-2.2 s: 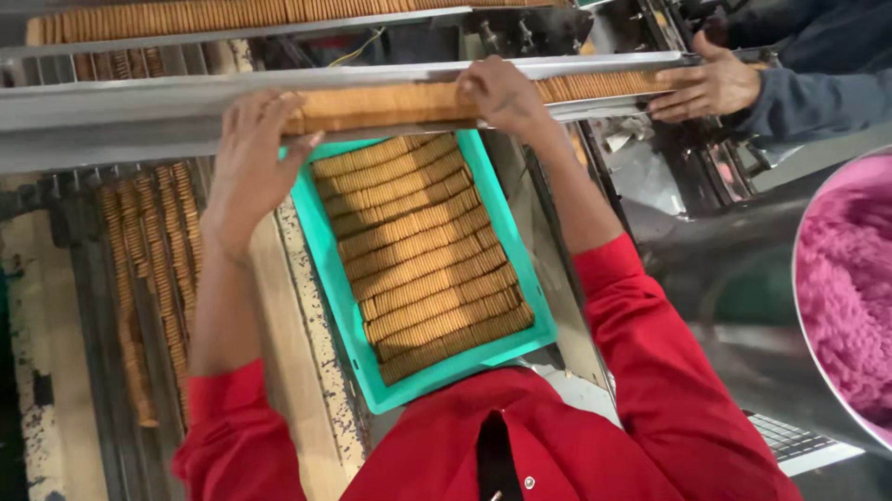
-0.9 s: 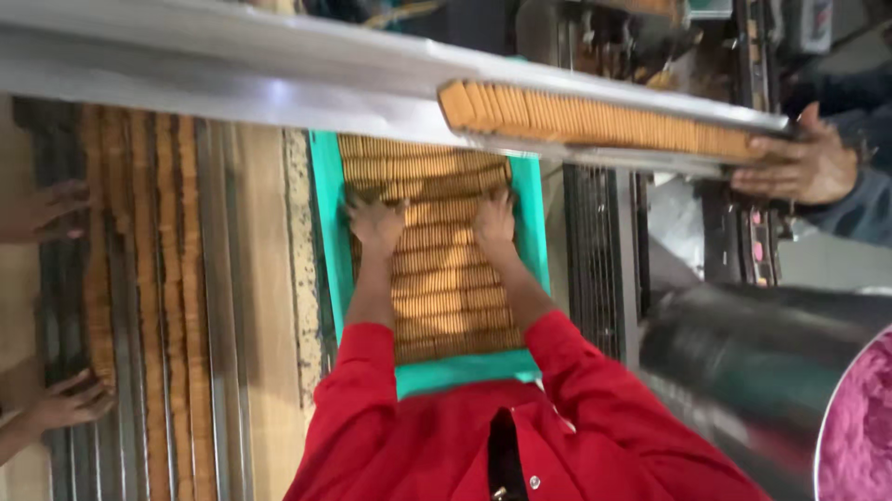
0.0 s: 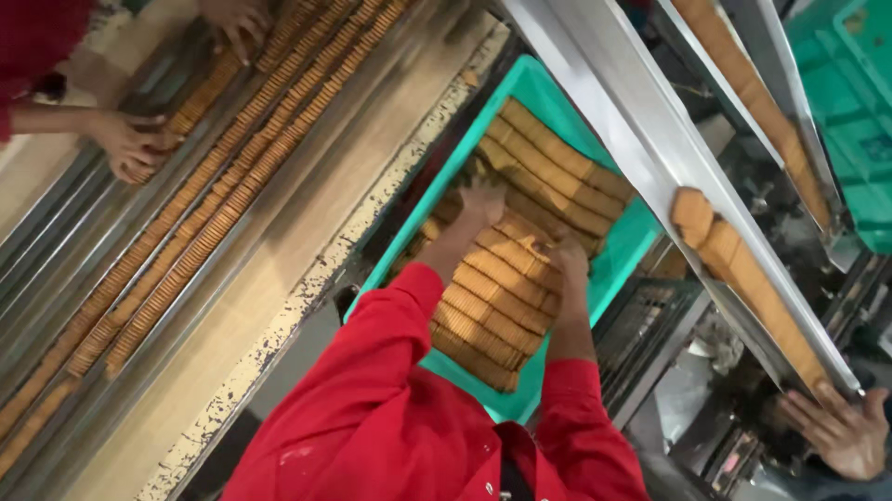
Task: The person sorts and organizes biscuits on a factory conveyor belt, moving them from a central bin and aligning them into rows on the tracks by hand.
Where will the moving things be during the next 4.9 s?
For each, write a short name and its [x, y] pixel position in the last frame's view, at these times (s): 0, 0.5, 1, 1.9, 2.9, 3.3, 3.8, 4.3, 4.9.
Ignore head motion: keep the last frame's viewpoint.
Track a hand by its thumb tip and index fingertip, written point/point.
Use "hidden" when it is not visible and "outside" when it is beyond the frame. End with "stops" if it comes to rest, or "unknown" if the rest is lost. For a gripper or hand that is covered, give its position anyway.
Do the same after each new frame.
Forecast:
row of golden biscuits: [523, 231] [535, 247] [671, 152] [703, 204] [726, 237] [735, 244] [756, 269] [779, 295] hidden
left hand: [499, 210]/[498, 194] [506, 227]/[511, 211] [567, 100]/[608, 60] [602, 139]/[615, 81] [621, 207]/[659, 132] [627, 217]/[667, 139] [652, 251]/[695, 182] [572, 264]/[594, 232] [59, 459]/[41, 466]
right hand: [530, 241]/[550, 227] [559, 277]/[588, 272] [711, 239]/[735, 220] [763, 278]/[787, 276] [780, 314]/[804, 309] [790, 316]/[805, 307] [797, 332]/[817, 329] [819, 383]/[830, 376] [180, 308]/[172, 312]

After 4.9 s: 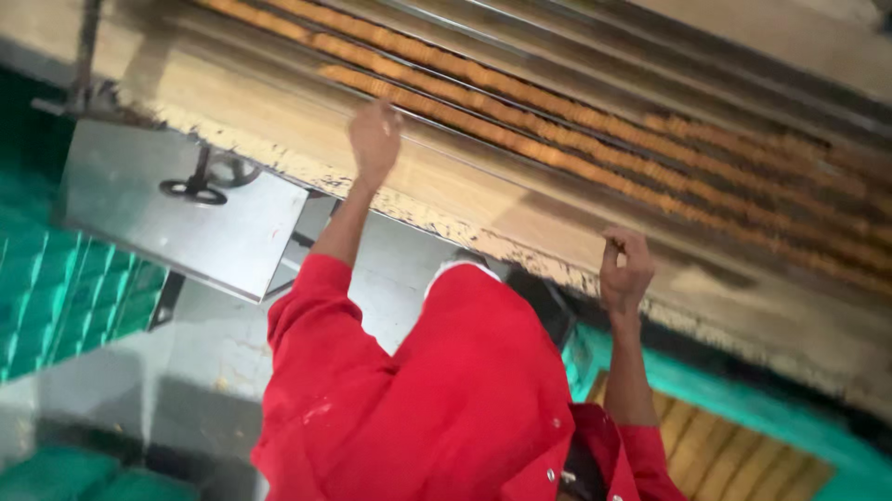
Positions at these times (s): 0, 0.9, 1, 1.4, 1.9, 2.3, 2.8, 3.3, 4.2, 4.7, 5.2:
row of golden biscuits: [467, 122] [467, 122] [576, 162] [528, 154] [706, 280] outside outside outside outside outside outside
left hand: [401, 118]/[390, 103] [499, 144]/[487, 98] [494, 145]/[500, 114] [476, 155]/[483, 127] [680, 236]/[719, 231] outside outside outside outside outside outside
right hand: [613, 239]/[610, 235] [663, 190]/[692, 192] [655, 188]/[673, 189] [557, 189]/[579, 170] [710, 363]/[755, 363] outside outside outside outside outside outside

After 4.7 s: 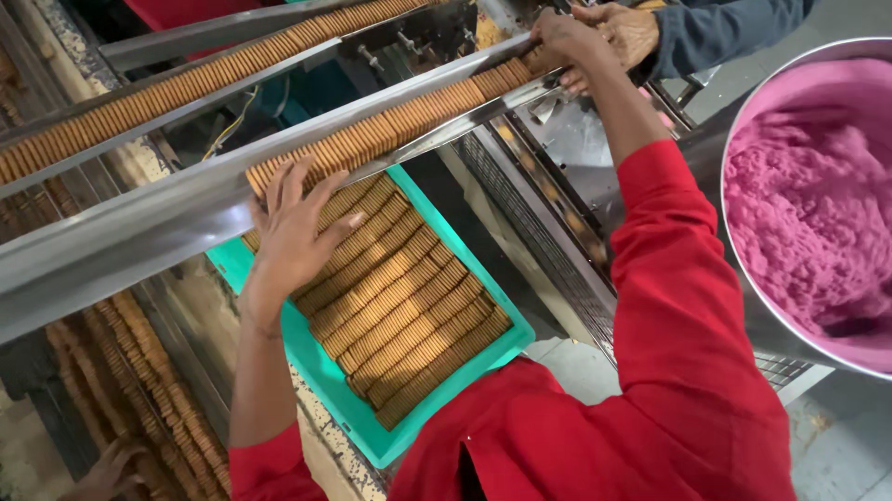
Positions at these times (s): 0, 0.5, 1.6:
row of golden biscuits: [393, 127] [424, 117] hidden
left hand: [360, 224]/[344, 180] [389, 204]/[373, 162] outside
right hand: [536, 67]/[541, 40] [558, 55]/[564, 27] [294, 494]/[278, 499]

